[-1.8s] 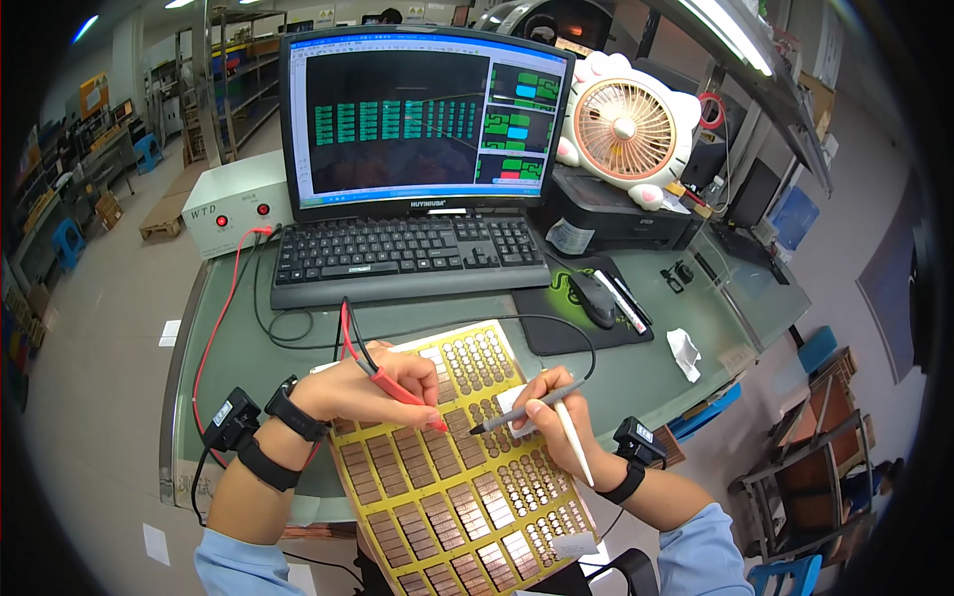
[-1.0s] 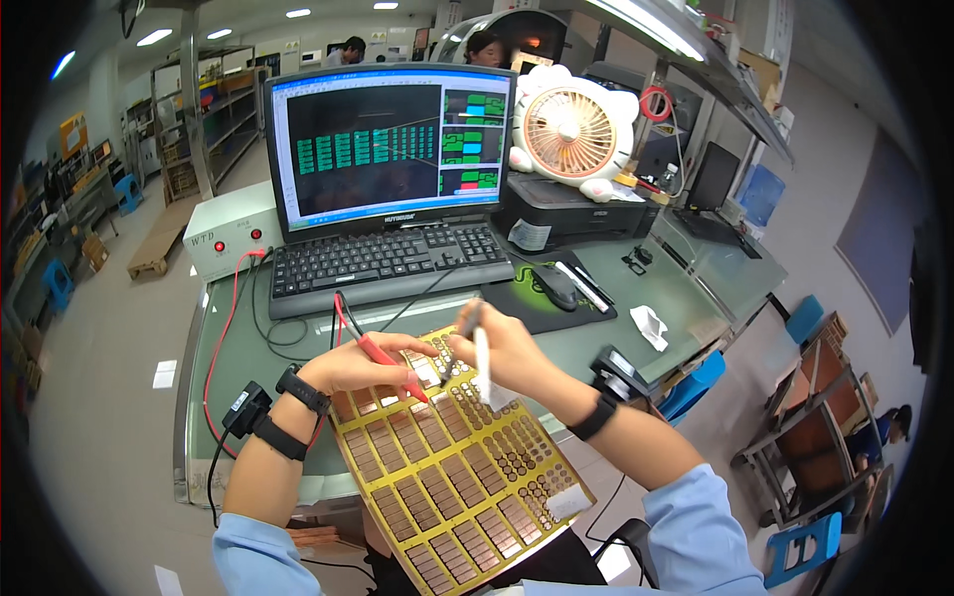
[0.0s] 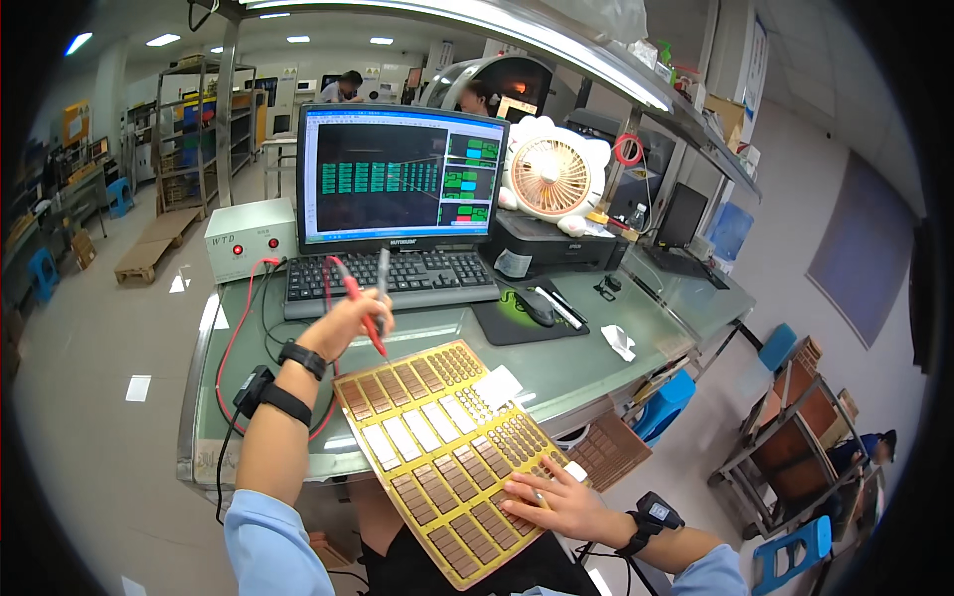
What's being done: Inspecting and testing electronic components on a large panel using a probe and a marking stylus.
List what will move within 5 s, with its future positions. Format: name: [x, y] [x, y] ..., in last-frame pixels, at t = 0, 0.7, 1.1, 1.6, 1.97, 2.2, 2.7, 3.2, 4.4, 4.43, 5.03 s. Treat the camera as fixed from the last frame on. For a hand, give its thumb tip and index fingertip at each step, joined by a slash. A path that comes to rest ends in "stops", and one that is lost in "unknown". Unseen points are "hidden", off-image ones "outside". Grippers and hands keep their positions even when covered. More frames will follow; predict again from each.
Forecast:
yellow circuit panel with copper pads: [450, 459] [480, 419] [475, 429] [462, 426] stops
red test probe: [362, 310] [340, 299] [398, 350] [391, 354] [386, 356] [391, 358] [399, 357] [393, 372] [396, 386] [396, 386] [397, 376]
gray test probe: [382, 288] [357, 277] [425, 333] [419, 341] [414, 340] [420, 344] [499, 344] [504, 386] stops
white marking stylus: [540, 498] [599, 511] [584, 520] [662, 467] [584, 366] [481, 352] [533, 353] [542, 397] stops
left hand: [381, 306]/[384, 313] [355, 283]/[359, 298] [422, 353]/[427, 361] [417, 356]/[424, 364] [414, 359]/[421, 364] [417, 362]/[426, 363] [421, 344]/[422, 372] [426, 383]/[416, 380] [432, 403]/[418, 393] [432, 404]/[418, 394] [428, 386]/[417, 384]
right hand: [529, 517]/[506, 502] [561, 482]/[549, 467] [549, 495]/[539, 478] [636, 449]/[625, 466] [541, 346]/[542, 349] [444, 335]/[442, 335] [484, 342]/[490, 350] [499, 393]/[498, 389] stops

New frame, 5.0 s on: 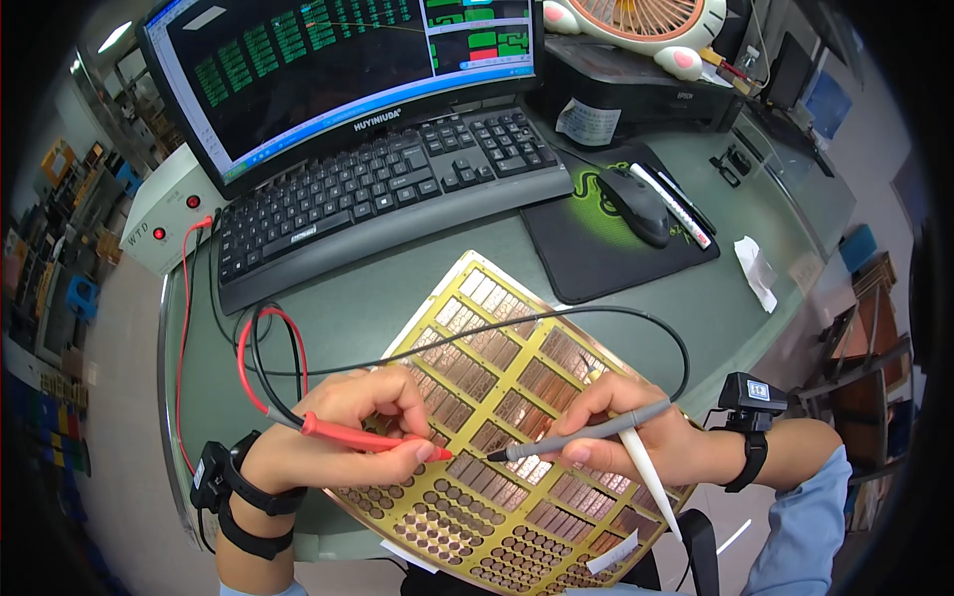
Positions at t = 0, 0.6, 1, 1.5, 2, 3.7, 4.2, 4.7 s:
red test probe: [367, 440] [364, 465] [364, 474] [363, 484] [363, 485] [368, 468] [377, 471] [382, 465]
gray test probe: [581, 434] [592, 456] [591, 468] [594, 476] [595, 473] [579, 430] [339, 455] [362, 447]
white marking stylus: [644, 465] [641, 464] [633, 471] [633, 477] [636, 480] [639, 470] [647, 443] [602, 461]
left hand: [428, 451]/[409, 441] [429, 480]/[409, 458] [432, 489]/[414, 466] [433, 492]/[411, 470] [429, 488]/[410, 467] [439, 474]/[428, 448] [442, 483]/[422, 455] [449, 467]/[427, 448]
right hand: [568, 455]/[572, 431] [571, 481]/[568, 456] [572, 490]/[572, 465] [571, 498]/[571, 476] [572, 498]/[570, 475] [542, 457]/[553, 430] [539, 458]/[509, 437] [516, 489]/[527, 465]

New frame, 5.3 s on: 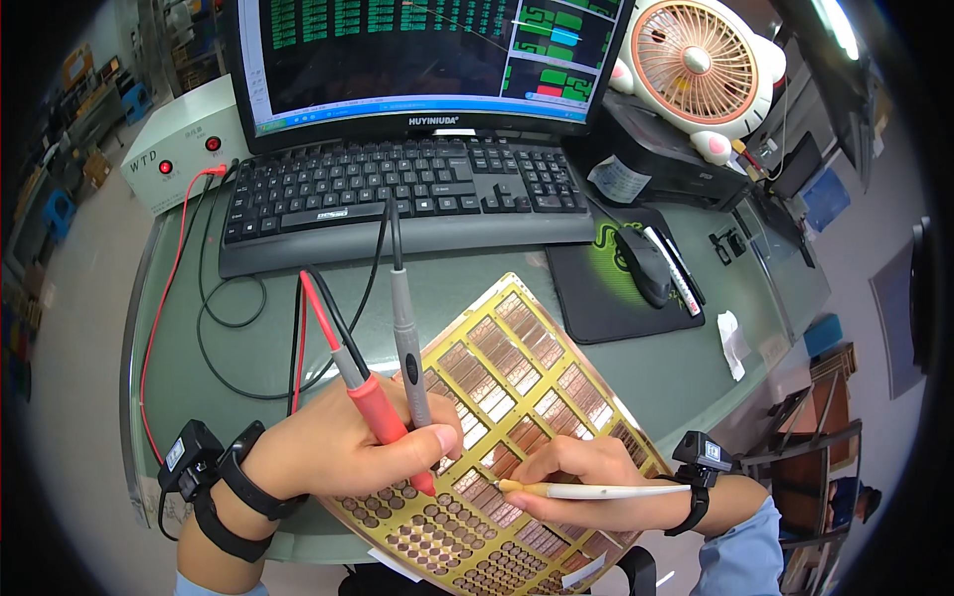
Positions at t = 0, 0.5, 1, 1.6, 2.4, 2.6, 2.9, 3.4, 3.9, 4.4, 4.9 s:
red test probe: [382, 417] [371, 412] [359, 427] [346, 435] [350, 436] stops
gray test probe: [410, 358] [391, 349] [361, 361] [345, 390] [346, 382] [349, 382] [348, 377] [346, 378] [343, 379] [346, 379] [352, 375]
white marking stylus: [593, 490] [594, 487] [592, 482] [589, 487] [587, 489] [587, 487] [584, 485] [584, 506] [592, 503] [588, 502] [577, 525]
left hand: [440, 440]/[443, 458] [439, 428]/[445, 453] [426, 430]/[432, 450] [407, 443]/[416, 452] [414, 441]/[422, 453] [416, 441]/[424, 451] [414, 440]/[424, 450] [418, 439]/[424, 451] [414, 441]/[423, 450] [415, 440]/[423, 450] [423, 435]/[430, 451]
right hand: [514, 501]/[535, 485] [513, 500]/[536, 487] [520, 491]/[533, 484] [536, 499]/[536, 478] [535, 499]/[532, 480] [533, 499]/[533, 481] [533, 497]/[530, 479] [530, 506]/[544, 491] [532, 508]/[547, 490] [533, 508]/[543, 490] [523, 511]/[547, 504]

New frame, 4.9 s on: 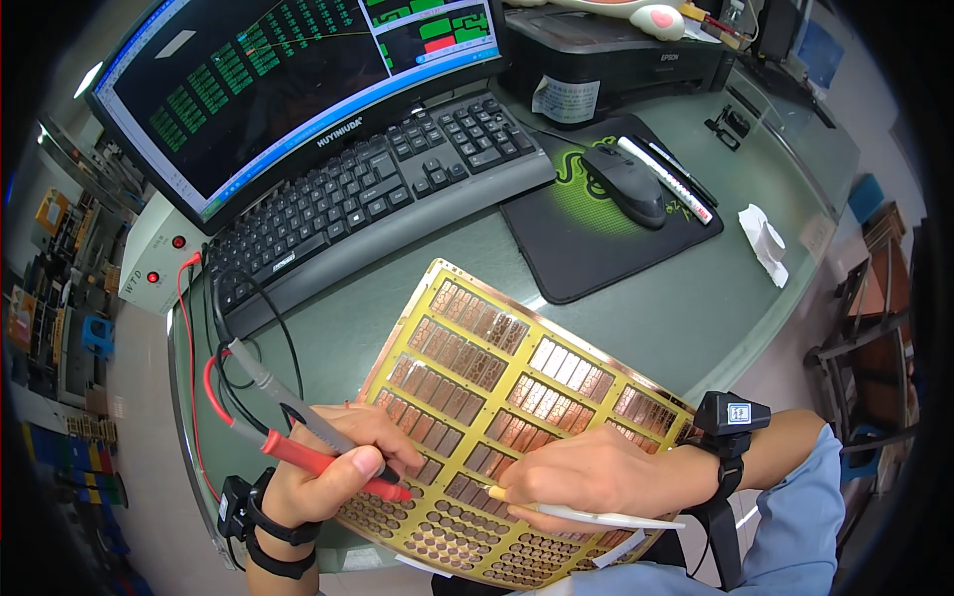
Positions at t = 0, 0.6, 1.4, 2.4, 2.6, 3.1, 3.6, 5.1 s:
red test probe: [322, 463] [322, 462] [323, 461] [324, 462] [323, 464] [337, 463] [372, 463] [402, 470]
gray test probe: [307, 414] [308, 414] [307, 409] [308, 410] [307, 410] [346, 408] [387, 420] [587, 428]
white marking stylus: [586, 516] [587, 509] [588, 480] [584, 492] [585, 511] [593, 471] [492, 424] [636, 444]
left hand: [375, 456]/[411, 462] [377, 455]/[409, 461] [376, 457]/[412, 460] [378, 455]/[412, 462] [378, 456]/[412, 463] [387, 456]/[406, 474] [430, 470]/[443, 469] [464, 500]/[432, 479]
right hand: [525, 505]/[546, 497] [518, 503]/[538, 490] [518, 498]/[529, 480] [517, 503]/[532, 484] [523, 504]/[539, 491] [518, 486]/[527, 465] [387, 434]/[400, 429] [572, 439]/[583, 420]

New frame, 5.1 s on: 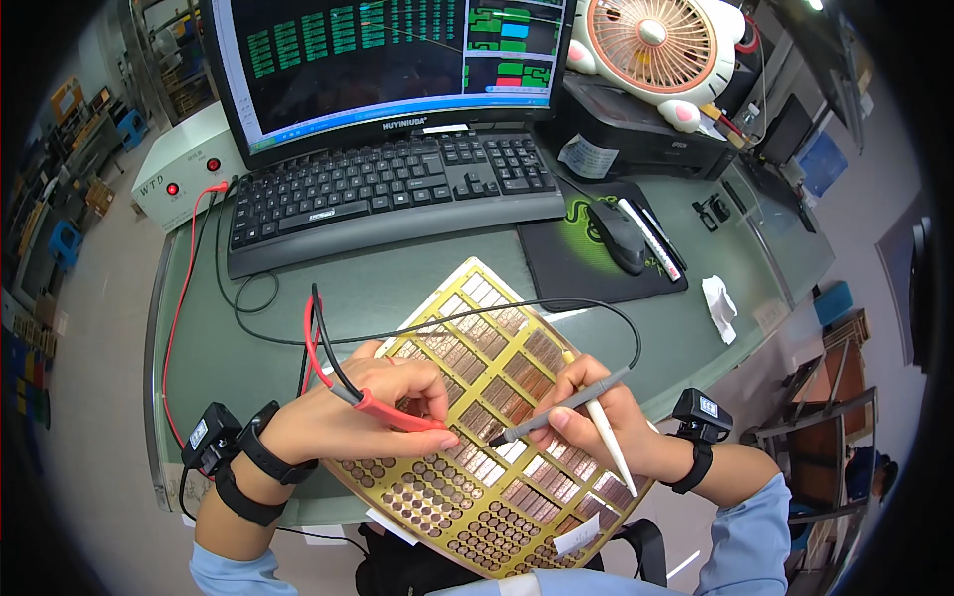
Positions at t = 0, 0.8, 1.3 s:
gray test probe: [563, 407] [562, 419] [538, 373]
white marking stylus: [602, 425] [597, 439] [563, 427]
left hand: [452, 453]/[425, 432] [453, 456]/[428, 438] [448, 453]/[452, 410]
right hand: [552, 413]/[559, 401] [543, 436]/[552, 421] [501, 403]/[513, 369]

